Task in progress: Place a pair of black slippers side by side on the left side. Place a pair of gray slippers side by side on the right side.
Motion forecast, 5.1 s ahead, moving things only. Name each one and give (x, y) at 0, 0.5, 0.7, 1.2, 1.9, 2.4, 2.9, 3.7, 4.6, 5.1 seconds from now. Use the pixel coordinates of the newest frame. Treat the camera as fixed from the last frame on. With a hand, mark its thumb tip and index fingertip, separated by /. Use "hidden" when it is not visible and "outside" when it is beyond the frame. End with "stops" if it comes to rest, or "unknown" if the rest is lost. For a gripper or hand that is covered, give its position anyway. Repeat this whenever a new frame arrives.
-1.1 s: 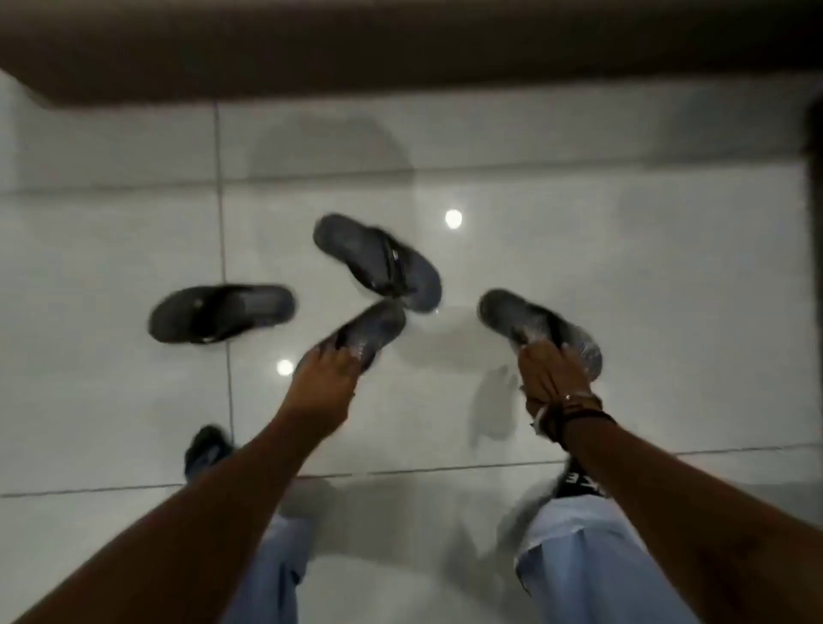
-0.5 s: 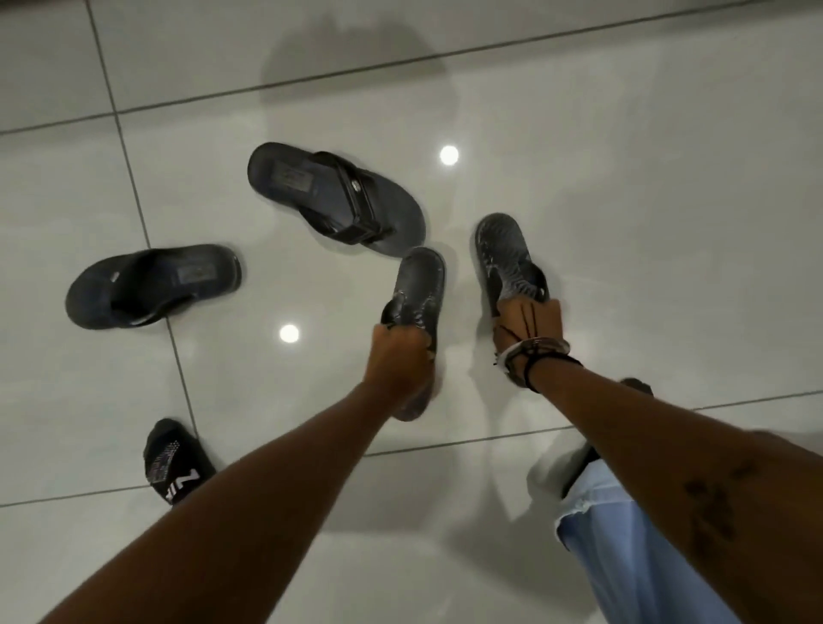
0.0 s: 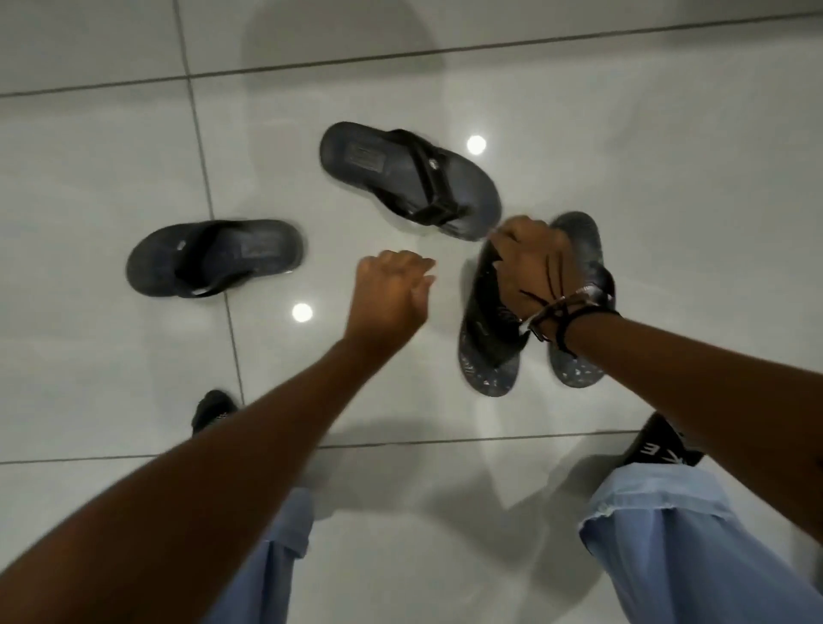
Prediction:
black flip-flop slipper: (215, 257) (211, 256) (214, 238) (220, 264) (222, 261) (249, 261) (131, 175) (195, 189) stops
black flip-flop slipper: (410, 180) (398, 181) (343, 196) (307, 254) (315, 258) (332, 261) (212, 184) (251, 179) stops
gray patterned flip-flop slipper: (494, 315) (494, 315) (494, 315) (494, 315) (494, 315) (494, 315) (494, 315) (494, 315) (484, 305) (547, 262)
gray patterned flip-flop slipper: (580, 299) (580, 299) (580, 299) (580, 299) (580, 299) (580, 299) (580, 299) (580, 299) (590, 269) (620, 256)
left hand: (426, 281)/(429, 268) (184, 282)/(192, 275) (205, 279)/(205, 271) (237, 286)/(250, 291) (278, 261)/(265, 272) (302, 271)/(295, 279) (159, 177)/(157, 180) (347, 273)/(334, 290) (516, 325)/(511, 329) (575, 278)/(572, 290)
right hand: (508, 265)/(502, 243) (407, 227)/(410, 233) (370, 259)/(369, 259) (284, 293)/(282, 293) (445, 301)/(456, 246) (387, 274)/(388, 213) (382, 278)/(390, 210) (479, 236)/(487, 196) (609, 290)/(597, 277) (607, 272)/(604, 280)

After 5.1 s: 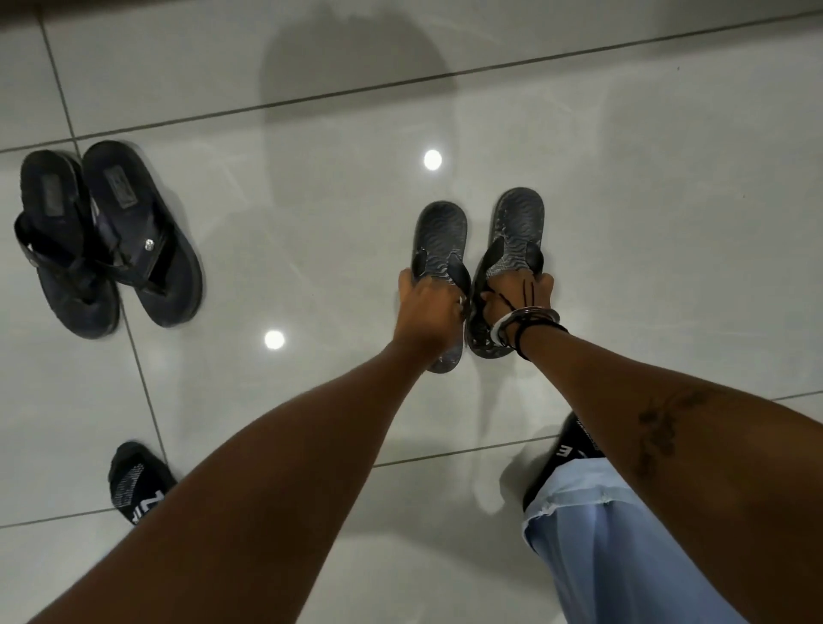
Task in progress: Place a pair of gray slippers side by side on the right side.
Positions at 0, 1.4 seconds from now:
gray patterned flip-flop slipper: (438, 284) (444, 182)
gray patterned flip-flop slipper: (509, 272) (499, 162)
left hand: (455, 300)/(456, 312) (337, 306)/(313, 219)
right hand: (491, 290)/(492, 297) (459, 157)/(474, 166)

